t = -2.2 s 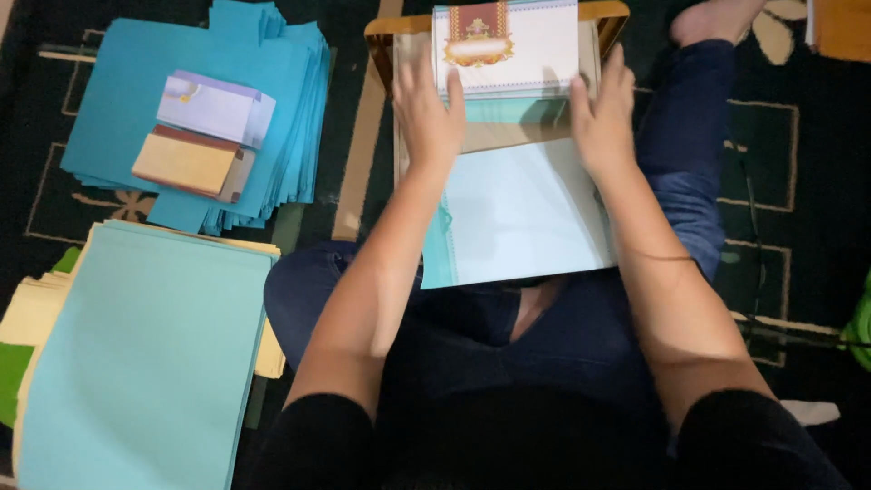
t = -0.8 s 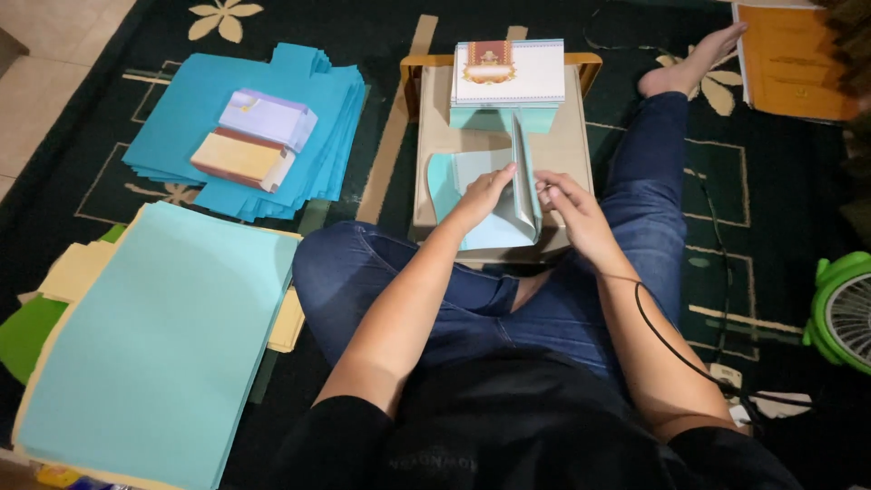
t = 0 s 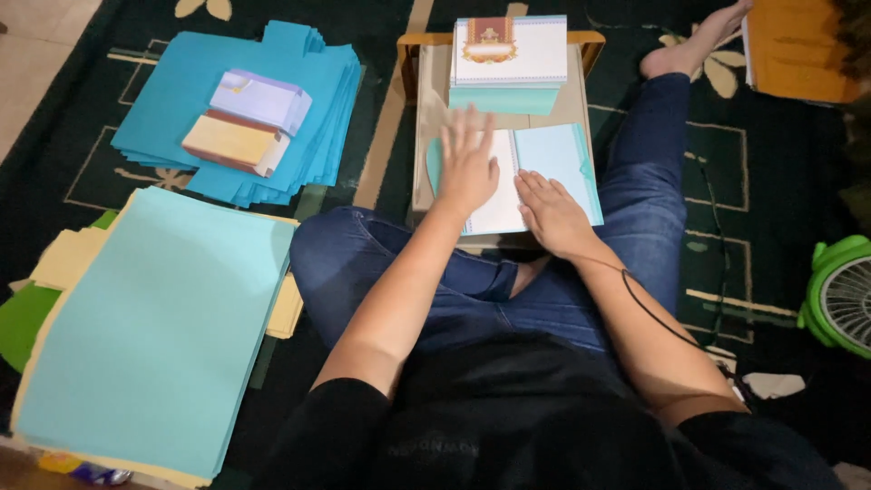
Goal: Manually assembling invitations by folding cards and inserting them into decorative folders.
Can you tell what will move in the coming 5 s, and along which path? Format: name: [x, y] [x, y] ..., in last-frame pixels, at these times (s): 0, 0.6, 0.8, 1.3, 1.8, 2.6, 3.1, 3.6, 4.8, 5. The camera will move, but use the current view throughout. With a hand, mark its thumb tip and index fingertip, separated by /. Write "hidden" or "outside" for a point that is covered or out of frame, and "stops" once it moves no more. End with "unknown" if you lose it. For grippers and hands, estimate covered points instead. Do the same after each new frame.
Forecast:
teal and white invitation card: [490, 182] [500, 184] [492, 184] [461, 200] [501, 181] [496, 185] [492, 188] [506, 184] [484, 184] [486, 181]
left hand: [496, 161]/[492, 116] [498, 169]/[494, 144] [495, 171]/[494, 145] [497, 231]/[520, 174] [468, 146]/[449, 126] [501, 182]/[497, 155] [490, 180]/[495, 173] [501, 184]/[517, 186] [505, 206]/[505, 172] [501, 235]/[505, 201]
right hand: [520, 208]/[515, 180] [513, 179]/[510, 150] [523, 213]/[525, 178] [585, 182]/[585, 164] [534, 185]/[540, 153] [509, 162]/[496, 135] [529, 219]/[519, 190] [559, 182]/[545, 180] [520, 219]/[515, 188] [521, 216]/[515, 187]

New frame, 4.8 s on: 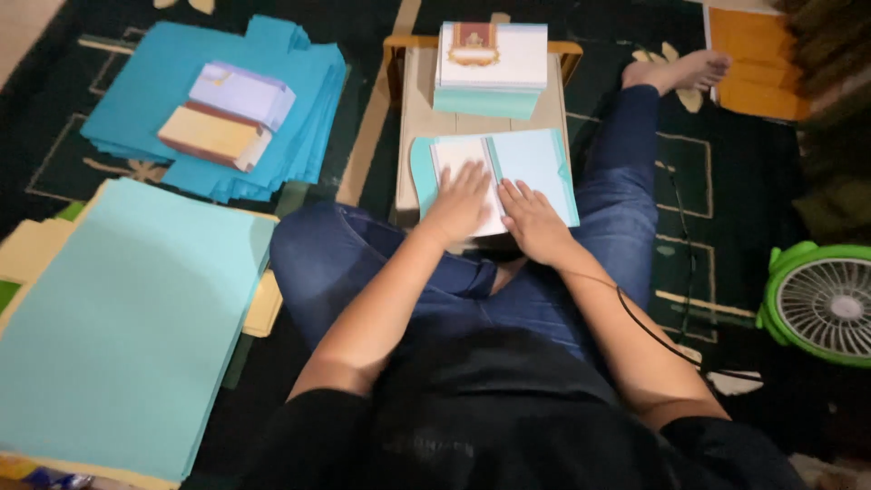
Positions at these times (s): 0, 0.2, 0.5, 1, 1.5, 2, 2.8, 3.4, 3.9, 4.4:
stack of folded invitations: [491, 65] [491, 65] [491, 65] [491, 65] [491, 65] [493, 72] [503, 147] [508, 145] stops
teal and white invitation card: [468, 185] [471, 182] [491, 167] [517, 63] [492, 57] hidden hidden hidden hidden hidden
left hand: [488, 207]/[489, 174] [484, 235]/[488, 203] [468, 195]/[479, 182] [473, 54]/[474, 38] [464, 58]/[447, 31] [466, 59]/[447, 64] [474, 178]/[444, 122] [471, 171]/[445, 124] [476, 170]/[458, 132] [472, 165]/[455, 128]
right hand: [503, 219]/[498, 189] [504, 216]/[499, 188] [562, 182]/[560, 163] [558, 63]/[566, 56] [519, 60]/[535, 72] [521, 71]/[528, 45] [473, 195]/[459, 145] [551, 170]/[609, 107] [542, 182]/[567, 131] [463, 164]/[491, 131]

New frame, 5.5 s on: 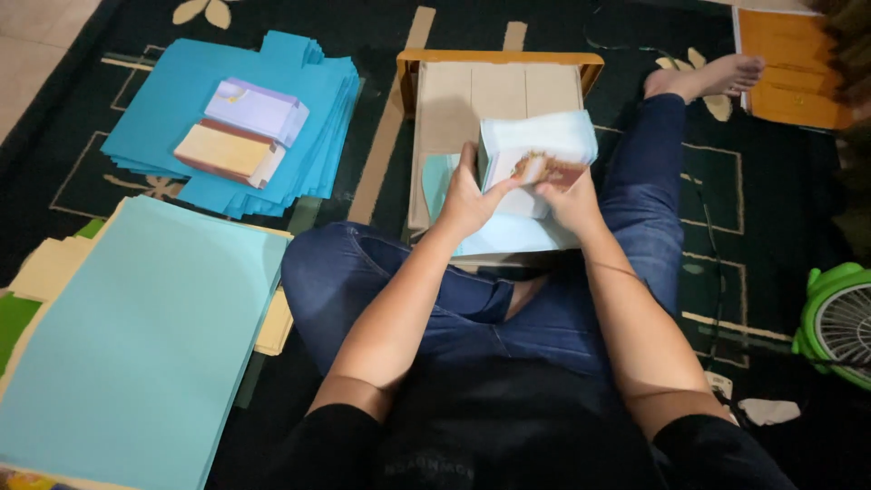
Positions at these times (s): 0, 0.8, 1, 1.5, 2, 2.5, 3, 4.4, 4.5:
stack of folded invitations: [536, 157] [527, 146] [548, 156] [523, 137] [498, 96] stops
teal and white invitation card: [501, 229] [501, 229] [501, 229] [501, 229] [501, 229] [505, 213] [514, 194] stops
left hand: [522, 182]/[488, 155] [478, 163]/[462, 149] [490, 178]/[458, 126] [502, 141]/[469, 133] [478, 90]/[444, 94] [534, 227]/[523, 189] [539, 259]/[537, 211] [525, 213]/[523, 180] [532, 218]/[531, 196]
right hand: [519, 183]/[543, 155] [566, 165]/[569, 161] [581, 180]/[592, 151] [554, 135]/[561, 119] [524, 94]/[555, 103] [583, 184]/[594, 190] [583, 181]/[573, 189] [582, 200]/[593, 186] [584, 202]/[599, 177]

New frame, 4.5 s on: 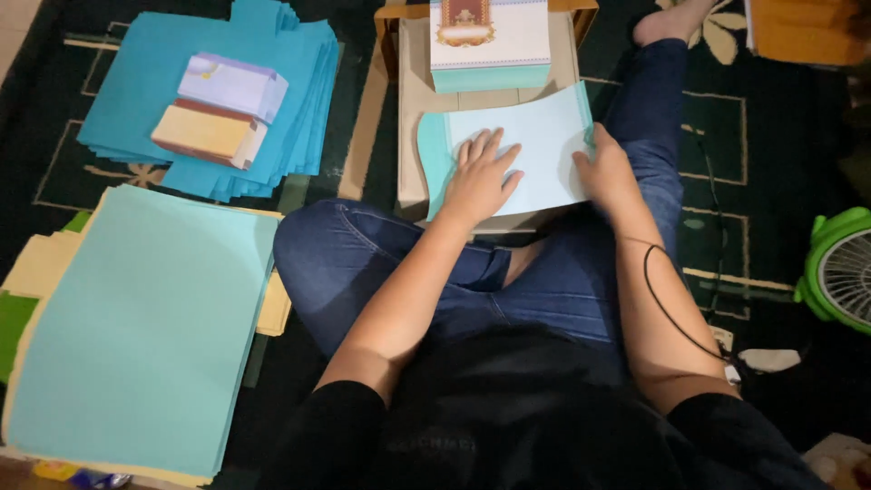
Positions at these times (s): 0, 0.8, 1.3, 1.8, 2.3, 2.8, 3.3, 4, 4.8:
teal and white invitation card: [510, 155] [486, 161] [481, 159] [456, 171] [448, 191] [482, 163] [471, 166] [478, 165] [468, 167]
left hand: [521, 173]/[520, 149] [492, 159]/[487, 132] [487, 152]/[485, 127] [483, 203]/[503, 155] [488, 204]/[478, 164] [469, 139]/[462, 113] [470, 154]/[468, 128] [485, 169]/[482, 140] [465, 159]/[472, 142]
right hand: [575, 152]/[591, 125] [519, 194]/[501, 170] [524, 194]/[508, 161] [563, 175]/[572, 138] [566, 174]/[571, 137] [571, 158]/[568, 141] [507, 180]/[501, 183] [508, 179]/[492, 146] [486, 213]/[504, 148]

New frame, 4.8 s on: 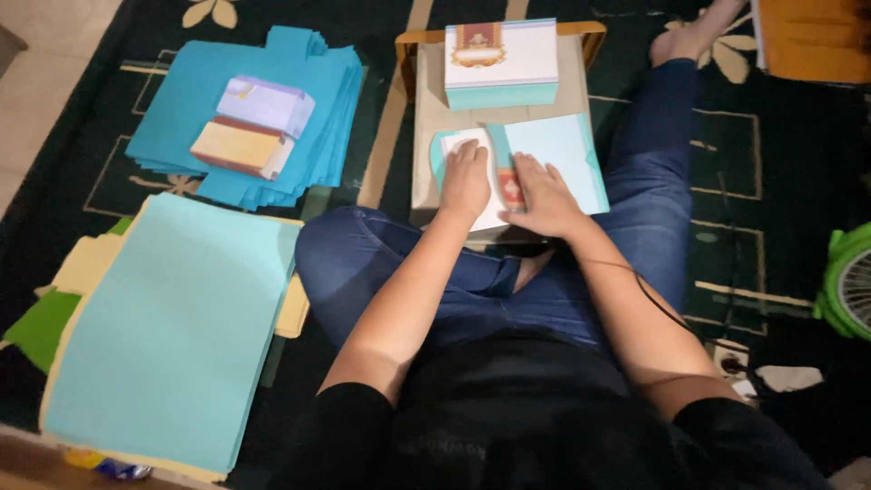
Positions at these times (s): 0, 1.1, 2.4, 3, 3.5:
teal and white invitation card: [482, 178] [487, 174] [484, 179] [480, 167] [496, 150]
left hand: [478, 168]/[485, 152] [497, 168]/[504, 166] [487, 163]/[478, 134] [491, 207]/[501, 196] [442, 152]/[449, 141]
right hand: [497, 218]/[515, 157] [541, 165]/[534, 151] [498, 162]/[491, 135] [547, 157]/[527, 151] [552, 170]/[549, 160]

